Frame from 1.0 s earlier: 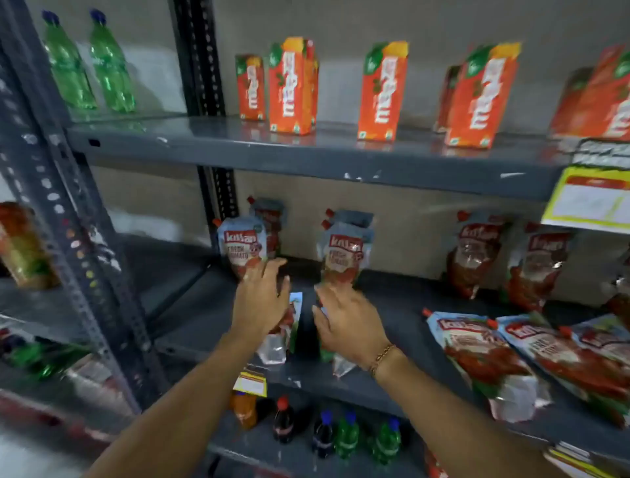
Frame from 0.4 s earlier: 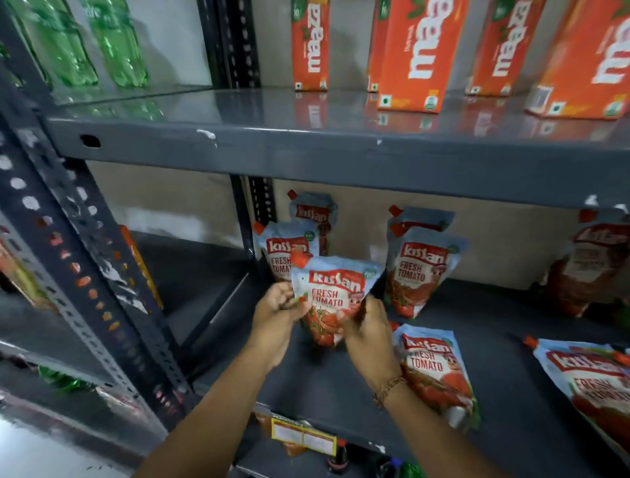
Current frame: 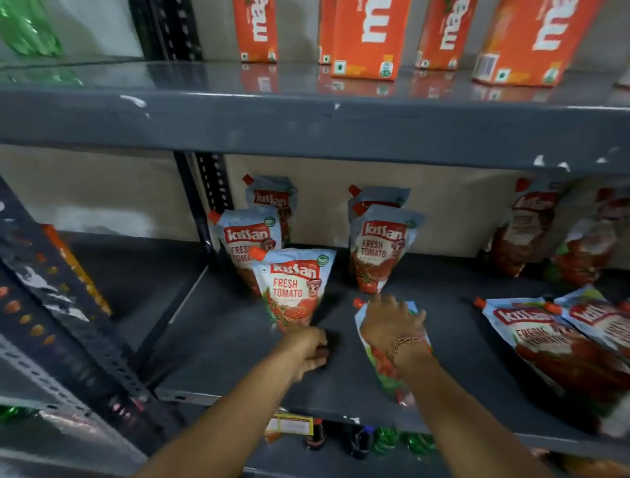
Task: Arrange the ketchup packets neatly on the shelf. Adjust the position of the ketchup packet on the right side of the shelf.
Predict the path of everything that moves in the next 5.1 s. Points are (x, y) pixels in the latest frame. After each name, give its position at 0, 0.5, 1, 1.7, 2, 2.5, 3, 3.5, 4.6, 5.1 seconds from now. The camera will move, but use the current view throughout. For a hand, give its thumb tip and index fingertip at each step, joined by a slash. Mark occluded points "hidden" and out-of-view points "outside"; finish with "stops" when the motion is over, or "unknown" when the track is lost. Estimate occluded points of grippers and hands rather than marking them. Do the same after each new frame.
small Kissan ketchup pouch: (390, 350) (408, 291) (391, 296) stops
large Kissan ketchup pouch: (558, 355) (558, 355) (546, 352) (555, 306) (556, 298) stops
large Kissan ketchup pouch: (603, 323) (603, 323) (603, 323) (603, 323) (610, 343) outside outside outside outside outside
left hand: (323, 339)/(326, 334) (382, 303)/(381, 287) (462, 333)/(458, 332) (523, 308)/(509, 293) (582, 349)/(585, 342) outside outside outside outside outside
right hand: (367, 319)/(376, 299) (426, 284)/(440, 262) (551, 315)/(553, 310) (602, 317)/(592, 323) outside outside outside outside outside outside

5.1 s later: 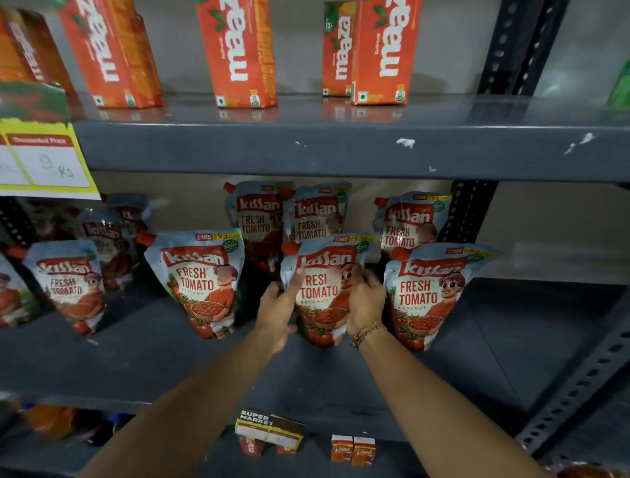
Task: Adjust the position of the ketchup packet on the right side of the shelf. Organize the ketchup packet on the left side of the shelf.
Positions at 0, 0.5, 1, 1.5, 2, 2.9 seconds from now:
large Kissan ketchup pouch: (200, 281) (200, 281) (205, 283) (233, 286) (235, 280) (204, 285)
large Kissan ketchup pouch: (324, 288) (330, 287) (344, 297) stops
left hand: (300, 269)/(296, 278) (286, 278)/(297, 291) (177, 265)/(188, 274) (211, 265)/(218, 280) (135, 290)/(170, 293) (45, 269)/(70, 275)
right hand: (353, 265)/(345, 266) (364, 294)/(350, 305) (224, 267)/(221, 261) (265, 266)/(257, 262) (235, 298)/(233, 308) (77, 287)/(87, 273)

